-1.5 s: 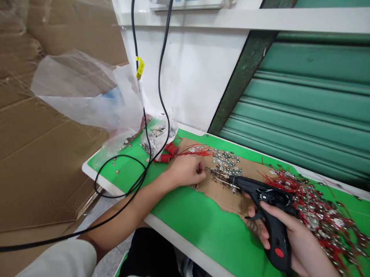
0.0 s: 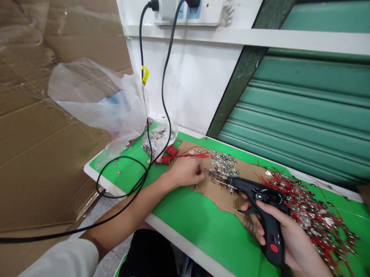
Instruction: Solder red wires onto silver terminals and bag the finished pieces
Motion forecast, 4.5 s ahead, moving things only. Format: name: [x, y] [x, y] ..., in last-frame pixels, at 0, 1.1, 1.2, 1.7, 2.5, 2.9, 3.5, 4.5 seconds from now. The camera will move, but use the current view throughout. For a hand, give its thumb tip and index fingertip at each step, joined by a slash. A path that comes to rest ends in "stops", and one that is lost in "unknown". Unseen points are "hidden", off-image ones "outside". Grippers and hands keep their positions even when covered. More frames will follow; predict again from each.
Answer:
black soldering gun: [263, 200] [312, 210] [322, 214] [360, 229] [364, 225] [367, 226] [365, 225] outside
red wire with silver terminal: [206, 171] [206, 172] [206, 172] [251, 197] [257, 209] [253, 197] [256, 199] [251, 197]
left hand: [201, 173]/[199, 173] [201, 173]/[200, 174] [201, 173]/[200, 175] [248, 195]/[247, 195] [245, 209]/[250, 213] [241, 196]/[243, 197] [245, 199]/[247, 201] [241, 196]/[243, 198]
right hand: [253, 199]/[243, 204] [309, 211]/[287, 199] [319, 217]/[294, 204] [365, 232]/[333, 212] outside/[336, 208] outside/[336, 209] outside/[334, 208] outside/[295, 263]

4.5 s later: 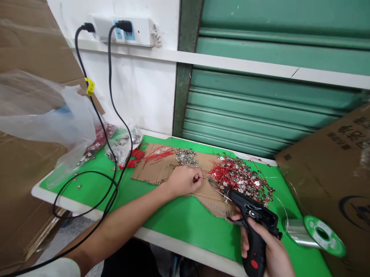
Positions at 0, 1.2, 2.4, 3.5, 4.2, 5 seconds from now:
black soldering gun: [254, 216] [254, 213] [257, 215] [248, 162] [246, 163] [262, 163]
right hand: [248, 218]/[234, 217] [246, 215]/[238, 214] [251, 218]/[240, 209] [250, 164]/[239, 160] [248, 165]/[238, 159] [264, 168]/[253, 159]

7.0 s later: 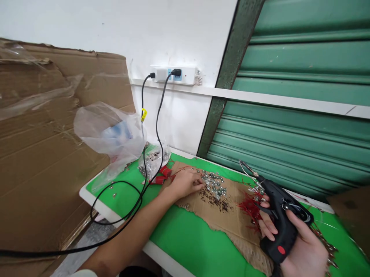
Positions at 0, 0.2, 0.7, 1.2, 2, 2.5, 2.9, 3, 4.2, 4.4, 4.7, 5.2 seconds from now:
black soldering gun: [284, 207] [283, 207] [267, 203] [260, 205] [258, 205] [245, 206] [242, 206] stops
red wire with silver terminal: hidden hidden hidden hidden [186, 175] [196, 180] [195, 186] stops
left hand: [203, 185]/[202, 185] [192, 177]/[187, 179] [183, 180]/[181, 183] [180, 179]/[179, 181] [183, 174]/[182, 174] [194, 180]/[194, 181] [191, 186]/[189, 188] [191, 186]/[190, 188] stops
right hand: [284, 211]/[271, 198] [283, 209]/[268, 197] [265, 208]/[252, 199] [258, 210]/[244, 203] [252, 207]/[241, 208] [239, 207]/[230, 213] [235, 207]/[228, 216] stops

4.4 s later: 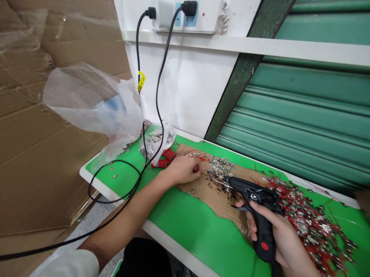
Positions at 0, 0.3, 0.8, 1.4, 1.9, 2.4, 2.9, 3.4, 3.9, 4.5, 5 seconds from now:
black soldering gun: [256, 199] [257, 199] [256, 199] [257, 199] [257, 199] [284, 201] [308, 207] [350, 220] outside [354, 218] [343, 215]
red wire with silver terminal: [203, 172] [204, 172] [203, 172] [204, 171] [204, 171] [204, 172] [205, 171] [207, 174] [293, 206] hidden hidden
left hand: [199, 171]/[197, 172] [199, 172]/[197, 172] [200, 172]/[199, 172] [200, 172]/[199, 172] [200, 172]/[199, 172] [200, 172]/[198, 172] [201, 171]/[199, 173] [207, 174]/[203, 176] [289, 206]/[288, 205] [224, 178]/[226, 175] [219, 174]/[221, 176]
right hand: [248, 199]/[240, 204] [249, 198]/[240, 206] [249, 200]/[237, 205] [248, 199]/[235, 201] [249, 199]/[238, 201] [284, 205]/[265, 193] [308, 209]/[285, 195] [350, 224]/[323, 202] outside/[361, 211] [359, 227]/[327, 202] [347, 221]/[325, 201]

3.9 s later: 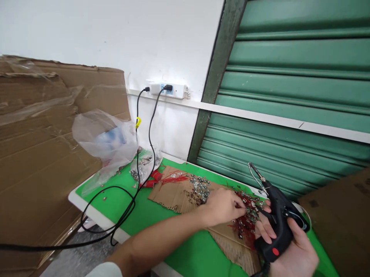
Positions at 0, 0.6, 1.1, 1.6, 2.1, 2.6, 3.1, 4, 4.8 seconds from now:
black soldering gun: [283, 212] [266, 206] [261, 205] [254, 204] [250, 203] [249, 203] [248, 203] [246, 202] [218, 201]
small silver terminal: hidden hidden [198, 188] [190, 185] [187, 185] [186, 185] hidden hidden hidden
left hand: [243, 209]/[244, 209] [200, 192]/[202, 189] [196, 189]/[198, 190] [188, 191]/[190, 190] [185, 187]/[187, 188] [186, 186]/[185, 186] [189, 184]/[186, 183] [176, 181]/[175, 183] [177, 184]/[179, 186]
right hand: [286, 216]/[271, 202] [267, 210]/[256, 199] [262, 208]/[254, 198] [256, 208]/[245, 198] [251, 206]/[240, 196] [250, 207]/[242, 198] [249, 206]/[241, 200] [247, 204]/[238, 198] [214, 202]/[208, 210]

